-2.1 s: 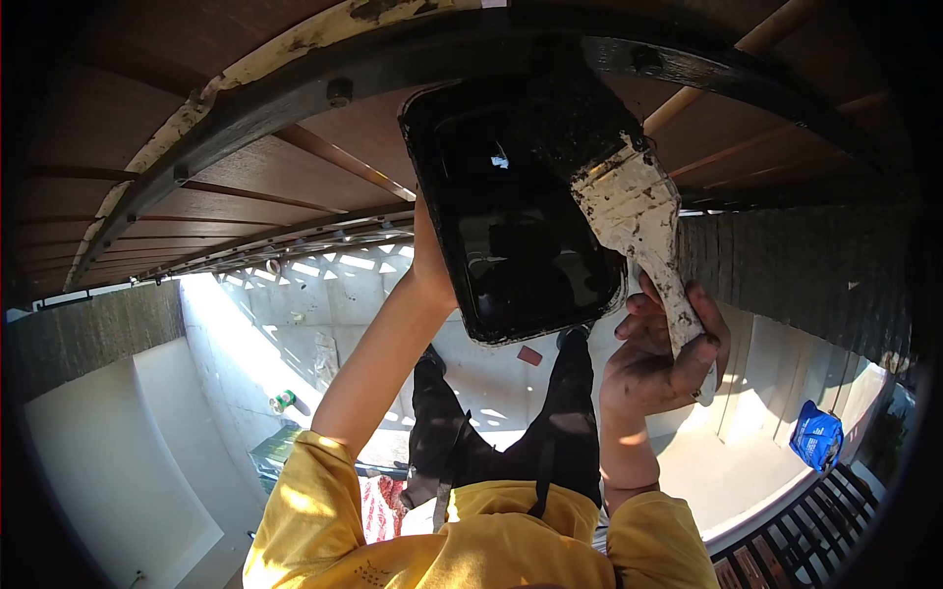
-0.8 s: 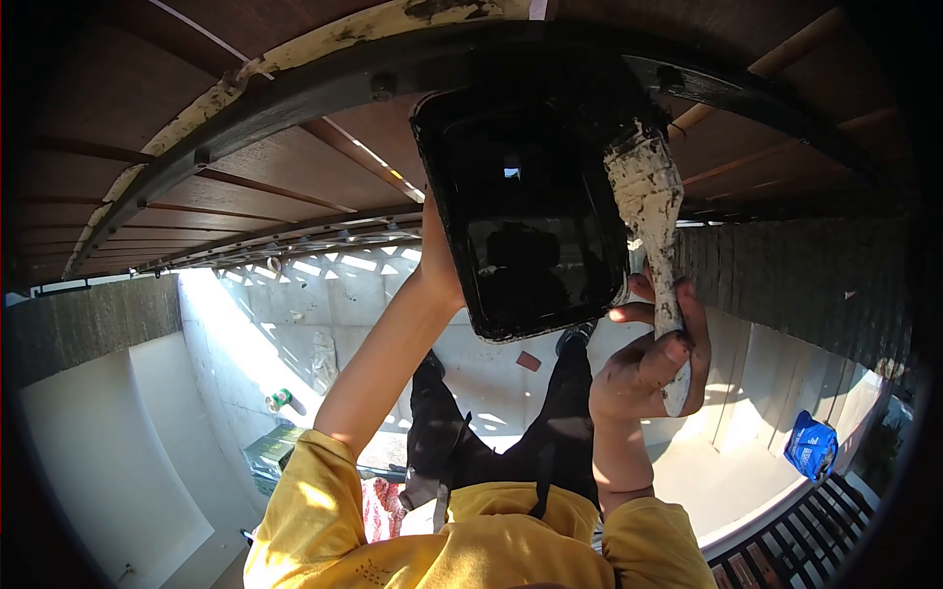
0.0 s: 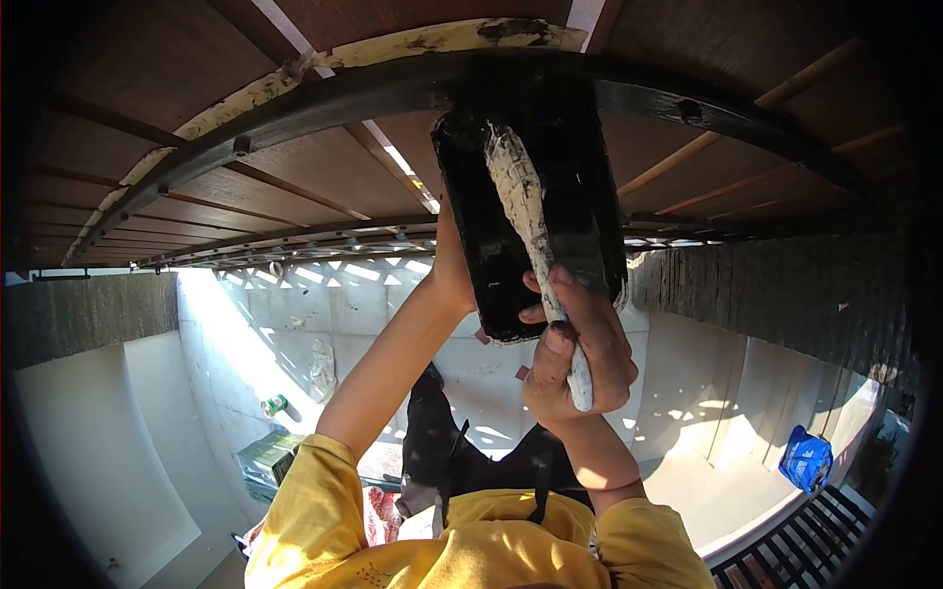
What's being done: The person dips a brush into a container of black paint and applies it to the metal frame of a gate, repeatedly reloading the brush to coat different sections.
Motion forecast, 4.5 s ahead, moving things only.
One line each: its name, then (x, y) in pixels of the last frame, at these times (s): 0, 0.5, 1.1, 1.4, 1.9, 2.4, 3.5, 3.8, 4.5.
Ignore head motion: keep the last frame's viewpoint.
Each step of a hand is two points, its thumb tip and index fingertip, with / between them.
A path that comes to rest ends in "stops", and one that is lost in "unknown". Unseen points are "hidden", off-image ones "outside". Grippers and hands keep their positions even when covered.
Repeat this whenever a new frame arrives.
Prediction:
black rectangular paint container: (548, 214) (502, 227) (520, 222) (504, 230) (518, 226) (533, 228) (466, 389) (441, 417) (431, 410)
white-handled paintbrush: (526, 218) (536, 210) (669, 228) (541, 215) (653, 215) (688, 232) (537, 546) (513, 581) outside
left hand: (435, 165)/(522, 165) (433, 166)/(513, 155) (423, 175)/(506, 164) (425, 169)/(507, 161) (443, 179)/(507, 171) (452, 185)/(527, 175) (349, 340)/(472, 316) (324, 370)/(441, 344) (319, 368)/(428, 348)
right hand: (554, 331)/(562, 273) (584, 346)/(587, 272) (682, 352)/(685, 293) (564, 335)/(574, 276) (679, 322)/(679, 269) (704, 342)/(702, 287) (612, 578)/(615, 527) outside/(581, 558) outside

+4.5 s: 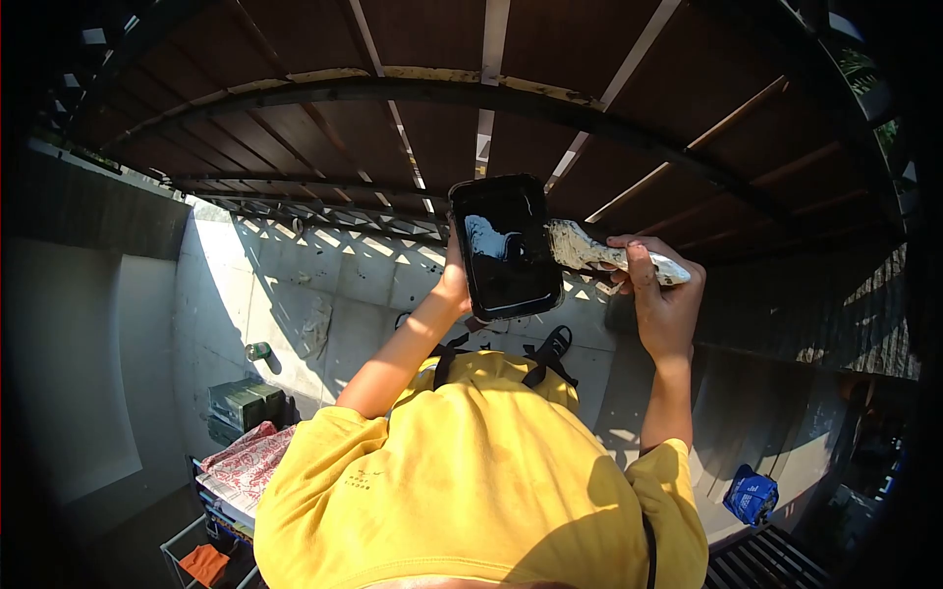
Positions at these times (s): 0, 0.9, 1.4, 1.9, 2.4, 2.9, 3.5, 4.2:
black rectangular paint container: (507, 247) (495, 250) (496, 253) (497, 256) (496, 258) (484, 262) stops
white-handled paintbrush: (589, 253) (566, 260) (570, 253) (567, 270) (558, 270) (549, 272) (540, 278) (569, 280)
left hand: (454, 211)/(514, 214) (436, 220)/(499, 222) unknown
right hand: (626, 245)/(616, 248) (627, 258)/(604, 255) (613, 277)/(611, 248) (613, 284)/(608, 256) (621, 259)/(598, 258) (621, 266)/(587, 271) (609, 273)/(581, 273) (628, 298)/(603, 282)

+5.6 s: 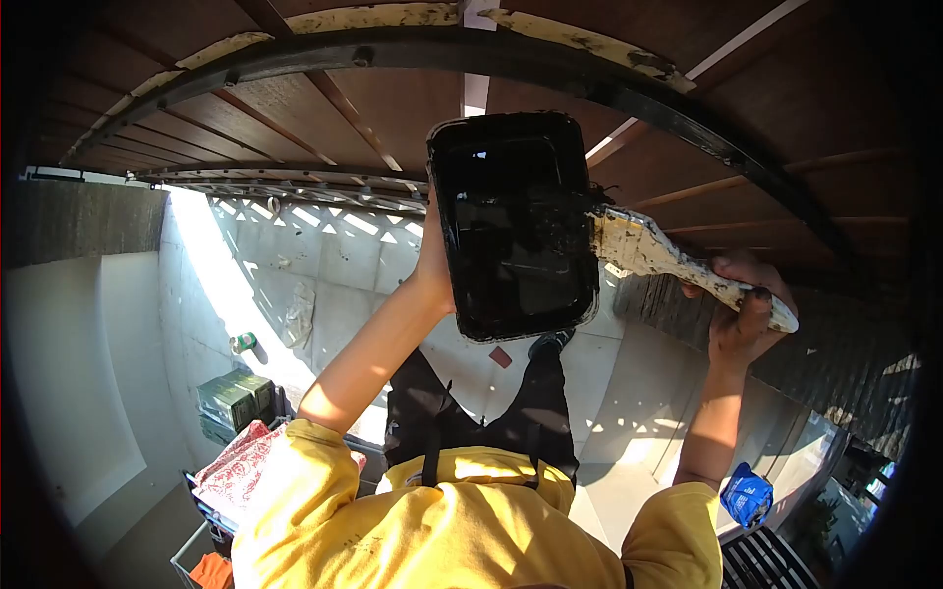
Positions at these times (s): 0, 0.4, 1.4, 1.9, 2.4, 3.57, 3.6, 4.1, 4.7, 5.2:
black rectangular paint container: (516, 225) (527, 218) (531, 208) (531, 206) (531, 206) (532, 239) (531, 240) (530, 260) (515, 308) (489, 368)
white-handled paintbrush: (654, 253) (706, 214) (705, 93) (692, 79) (709, 73) (632, 308) (629, 309) (603, 340) (602, 365) (569, 526)
left hand: (426, 167)/(522, 168) (433, 146)/(525, 159) (424, 154)/(514, 148) (422, 153)/(516, 146) (426, 153)/(516, 148) (445, 179)/(534, 180) (455, 183)/(534, 188) (474, 202)/(540, 210) (428, 249)/(516, 256) unknown
right hand: (763, 309)/(729, 266) (824, 296)/(787, 232) (813, 179)/(779, 125) (802, 162)/(769, 109) (821, 163)/(783, 107) (721, 379)/(697, 327) (721, 378)/(693, 329) (691, 400)/(661, 364) (691, 405)/(648, 366) (651, 550)/(639, 525)

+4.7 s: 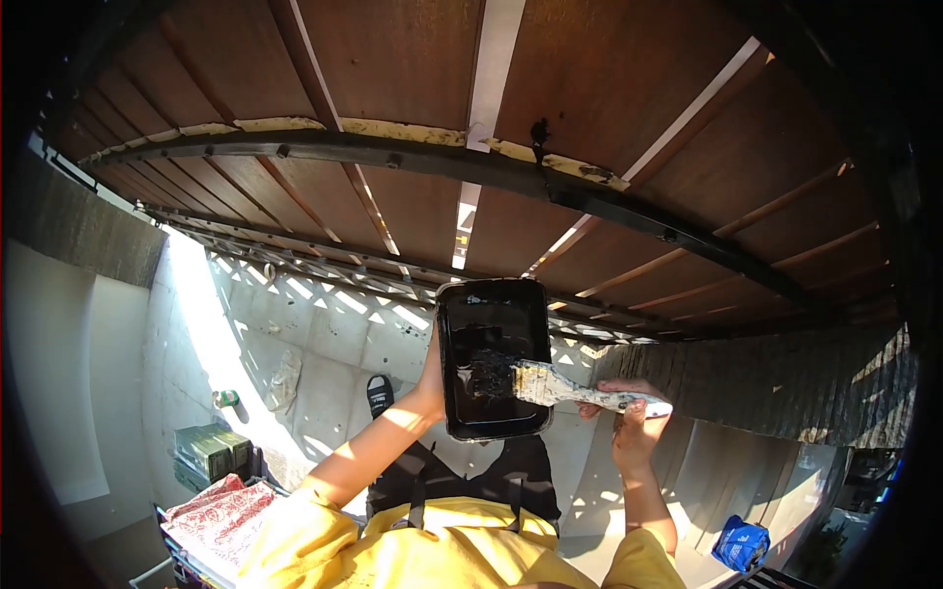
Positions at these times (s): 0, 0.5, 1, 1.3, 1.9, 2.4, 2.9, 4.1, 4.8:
black rectangular paint container: (495, 358) (476, 399) (452, 446) (441, 456) (443, 459) (451, 458) (455, 452) (469, 381) (452, 326)
white-handled paintbrush: (560, 389) (542, 490) (501, 541) (472, 557) (432, 547) (492, 496) (551, 446) (661, 374) (614, 244)
right hand: (630, 408)/(598, 391) (611, 509)/(598, 491) (564, 547)/(550, 522) (543, 575)/(524, 542) (494, 548)/(475, 525) (608, 473)/(555, 473) (691, 446)/(637, 435) (774, 400)/(713, 366) (688, 281)/(663, 270)

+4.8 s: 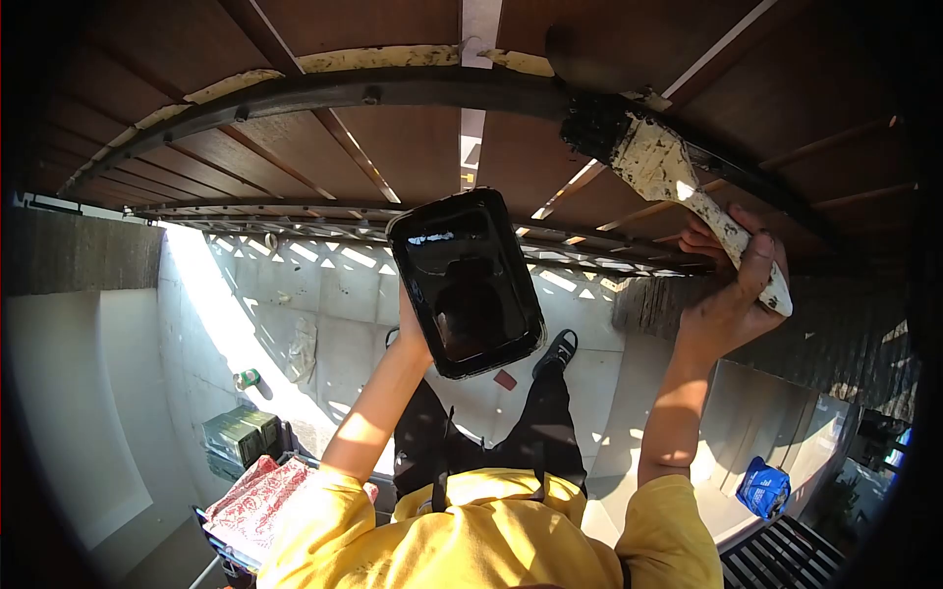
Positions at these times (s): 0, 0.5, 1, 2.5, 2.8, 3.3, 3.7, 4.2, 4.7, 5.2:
black rectangular paint container: (467, 284) (462, 296) (457, 309) (451, 314) (452, 311) (452, 310) (450, 310) (441, 311) (437, 313) (430, 315)
white-handled paintbrush: (670, 177) (691, 157) (660, 112) (586, 98) (653, 117) (652, 116) (630, 126) (553, 122) (440, 105) (332, 89)
right hand: (768, 231)/(730, 211) (765, 249)/(765, 191) (723, 155)/(696, 108) (626, 143)/(614, 95) (697, 145)/(681, 108) (700, 144)/(692, 112) (679, 168)/(674, 132) (604, 184)/(596, 132) (497, 154)/(468, 101) (365, 98)/(338, 44)

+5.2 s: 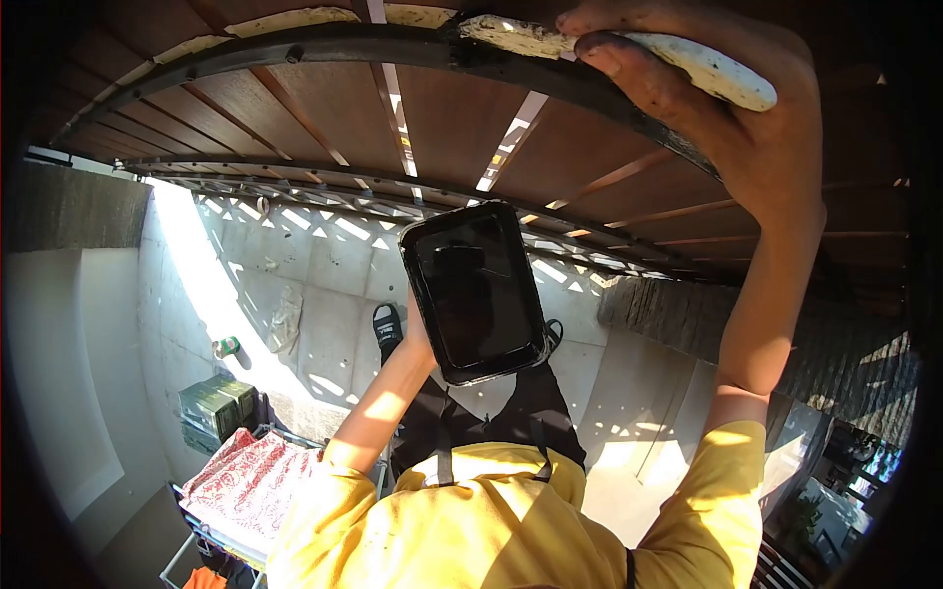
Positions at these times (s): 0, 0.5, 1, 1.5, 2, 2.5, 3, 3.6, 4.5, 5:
black rectangular paint container: (474, 292) (479, 293) (497, 290) (480, 291) (490, 287) (490, 289) (491, 290) (491, 290) (445, 307) (455, 302)
white-handled paintbrush: (567, 46) (648, 89) (731, 139) (591, 52) (714, 126) (692, 119) (751, 172) (761, 185) (526, 34) (528, 25)
left hand: (426, 256)/(475, 250) (432, 257)/(486, 250) (454, 250)/(503, 248) (436, 253)/(487, 249) (451, 249)/(497, 244) (452, 250)/(497, 244) unknown
right hand: (603, 71)/(594, 10) (706, 125)/(693, 96) (792, 172)/(779, 146) (647, 91)/(634, 55) (755, 175)/(757, 141) (746, 171)/(740, 141) (795, 221)/(798, 195) (799, 224)/(798, 202) (595, 46)/(577, 18) (611, 32)/(591, 12)

